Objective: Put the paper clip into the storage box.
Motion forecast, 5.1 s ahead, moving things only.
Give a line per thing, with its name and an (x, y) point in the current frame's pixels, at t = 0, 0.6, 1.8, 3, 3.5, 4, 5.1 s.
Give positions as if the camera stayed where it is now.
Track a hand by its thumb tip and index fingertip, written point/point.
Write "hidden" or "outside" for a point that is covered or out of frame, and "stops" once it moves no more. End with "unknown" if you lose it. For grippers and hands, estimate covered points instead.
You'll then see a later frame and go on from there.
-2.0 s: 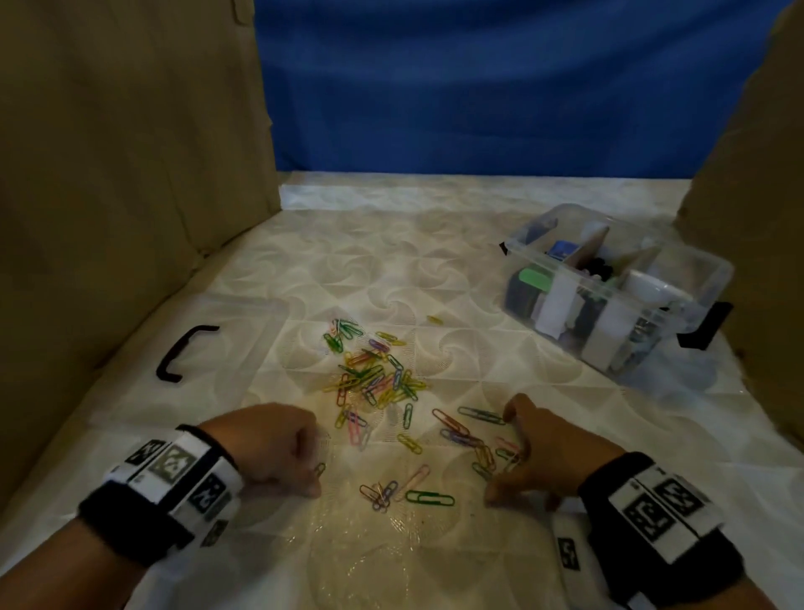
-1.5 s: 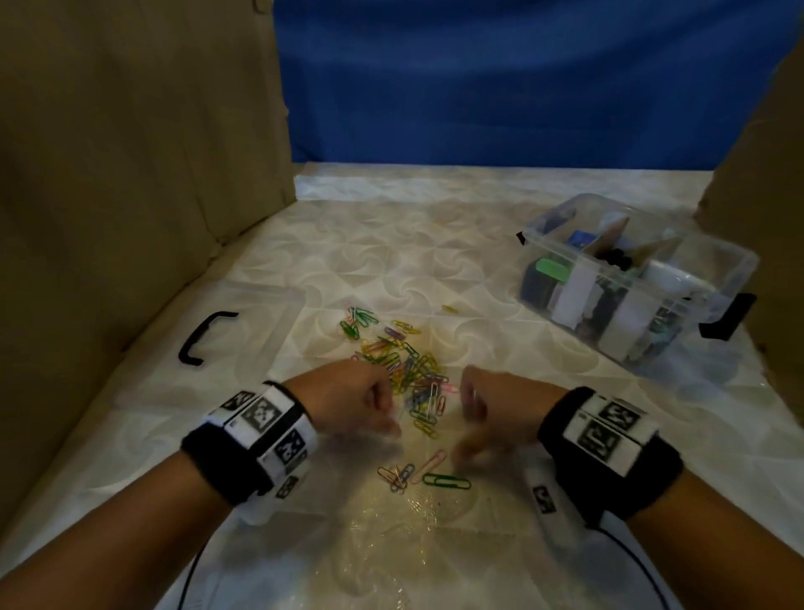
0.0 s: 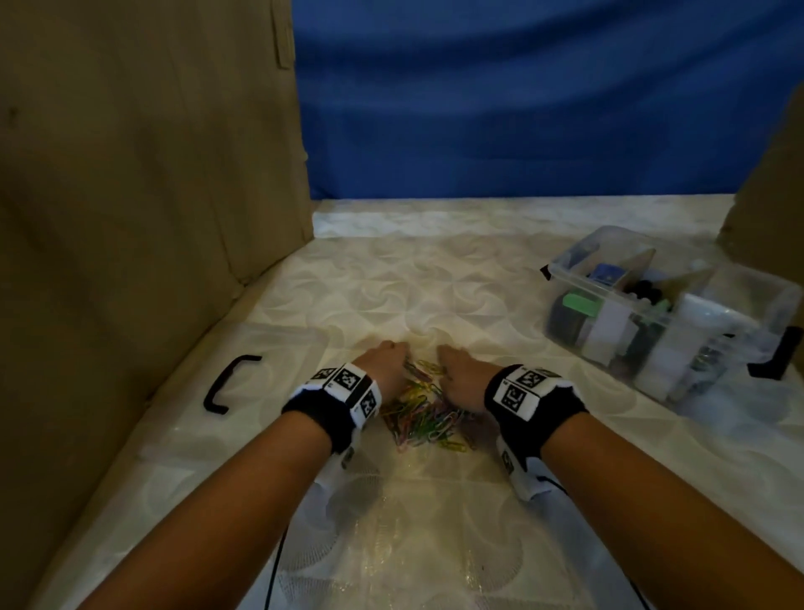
colorful paper clips: (423, 410) (433, 400) (440, 407) (513, 318) (717, 266) (478, 415) (435, 409)
left hand: (406, 373)/(406, 350) (424, 443)/(430, 380) (446, 380)/(444, 374) (548, 323)/(549, 313) (711, 273)/(695, 268) (653, 254)/(670, 261) (414, 377)/(419, 366)
right hand: (439, 379)/(438, 353) (432, 426)/(448, 383) (642, 286)/(638, 286) (741, 308)/(784, 305) (707, 319)/(725, 305) (710, 320)/(726, 305) (449, 424)/(479, 389)

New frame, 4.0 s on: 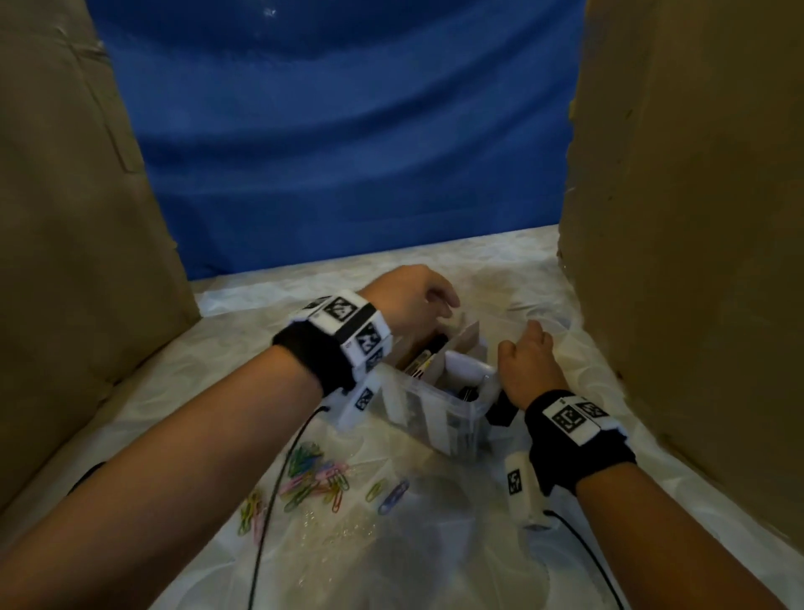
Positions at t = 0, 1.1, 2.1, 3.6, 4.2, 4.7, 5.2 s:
colorful paper clips: (309, 478) (304, 474) (318, 478) (308, 440) (497, 309) (296, 492) (296, 492)
left hand: (437, 302)/(456, 305) (276, 448)/(284, 435) (273, 488)/(279, 484) (278, 459)/(286, 445) (496, 323)/(486, 322) (459, 317)/(465, 314) (244, 486)/(257, 462)
right hand: (510, 344)/(527, 328) (309, 489)/(346, 445) (323, 468)/(324, 467) (503, 335)/(517, 315) (509, 339)/(521, 316) (508, 339)/(521, 315) (368, 389)/(376, 345)

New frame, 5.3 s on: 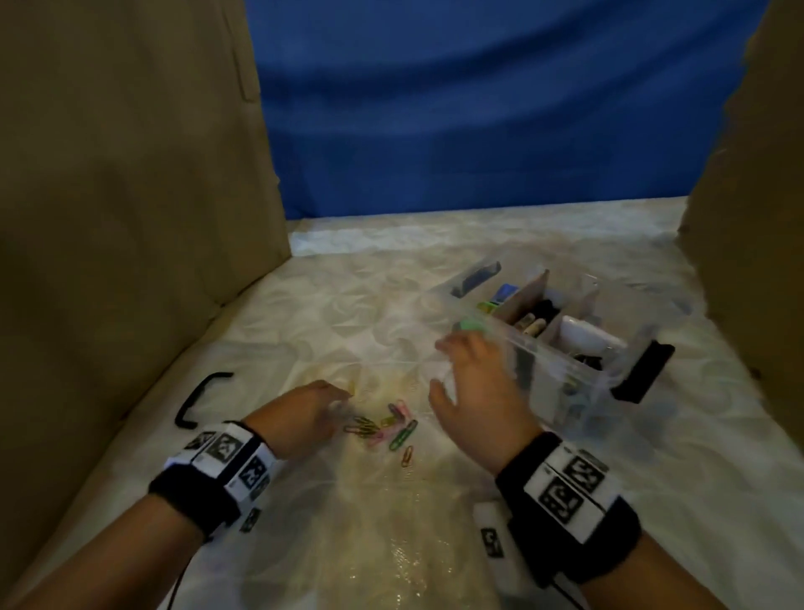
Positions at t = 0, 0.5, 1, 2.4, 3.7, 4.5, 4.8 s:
left hand: (337, 421)/(346, 397) (349, 420)/(374, 388) (376, 453)/(376, 412) (372, 431)/(375, 420) (356, 395)/(373, 412) (373, 434)/(365, 428) (374, 435)/(363, 434)
right hand: (429, 376)/(433, 341) (402, 454)/(390, 417) (401, 467)/(393, 416) (446, 387)/(444, 396) (411, 451)/(423, 453) (391, 437)/(398, 427) (392, 427)/(401, 429)

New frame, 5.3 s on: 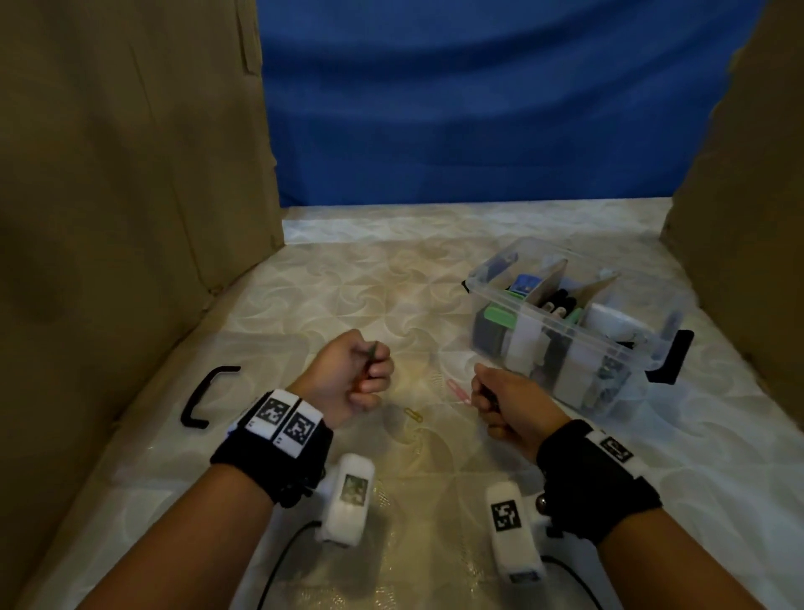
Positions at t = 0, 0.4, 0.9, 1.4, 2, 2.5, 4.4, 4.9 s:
colorful paper clips: (413, 414) (414, 415) hidden hidden (373, 392) (399, 408) hidden hidden
left hand: (377, 350)/(375, 356) (400, 368)/(405, 378) (407, 414)/(405, 401) (403, 403)/(397, 394) (370, 386)/(365, 391) (401, 400)/(390, 407) (645, 302)/(660, 292) (543, 308)/(534, 308)
right hand: (474, 369)/(473, 389) (447, 377)/(464, 370) (458, 365)/(477, 383) (442, 353)/(437, 363) (437, 371)/(433, 343) (584, 260)/(587, 263) (667, 299)/(673, 278) (652, 297)/(675, 254)

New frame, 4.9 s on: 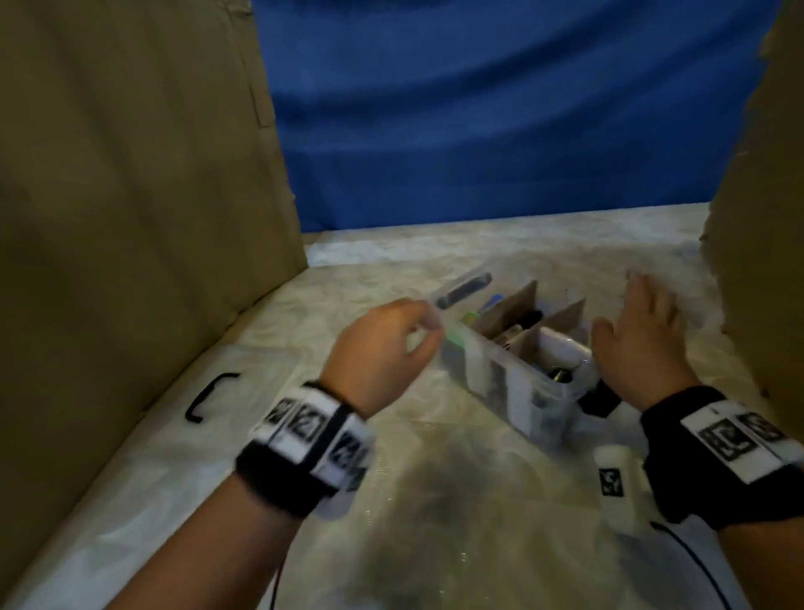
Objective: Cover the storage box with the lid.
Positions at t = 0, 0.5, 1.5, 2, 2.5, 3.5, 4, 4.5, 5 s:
clear plastic storage box: (523, 356) (523, 356) (523, 356) (523, 356) (523, 356) (473, 359) stops
clear lid with black handle: (217, 401) (217, 401) (230, 408) (287, 310) (483, 281) (474, 312) stops
left hand: (444, 332)/(444, 332) (199, 426)/(173, 415) (193, 427)/(164, 397) (230, 311)/(224, 313) (426, 259)/(418, 239) (407, 301)/(404, 307) (394, 312)/(391, 310) (417, 310)/(377, 276) (436, 311)/(412, 304)
right hand: (599, 322)/(632, 274) (296, 350)/(305, 317) (283, 354)/(288, 366) (377, 292)/(376, 306) (558, 300)/(587, 299) (563, 299)/(570, 283) (554, 296)/(557, 287) (558, 298)/(565, 288) (561, 301)/(567, 297)

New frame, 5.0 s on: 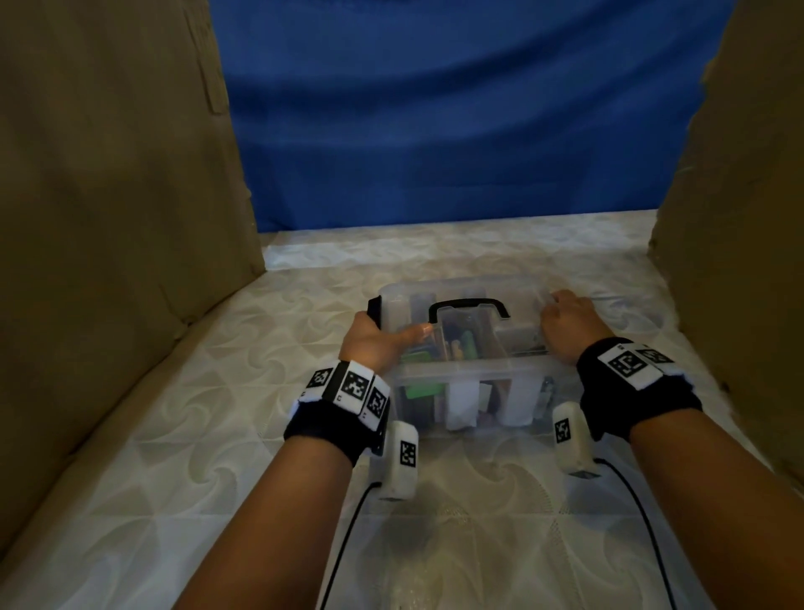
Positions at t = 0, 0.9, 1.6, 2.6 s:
left hand: (433, 325)/(401, 316) (441, 321)/(403, 298) stops
right hand: (553, 310)/(555, 305) (495, 303)/(568, 285) (483, 298)/(526, 280) (515, 316)/(523, 294)

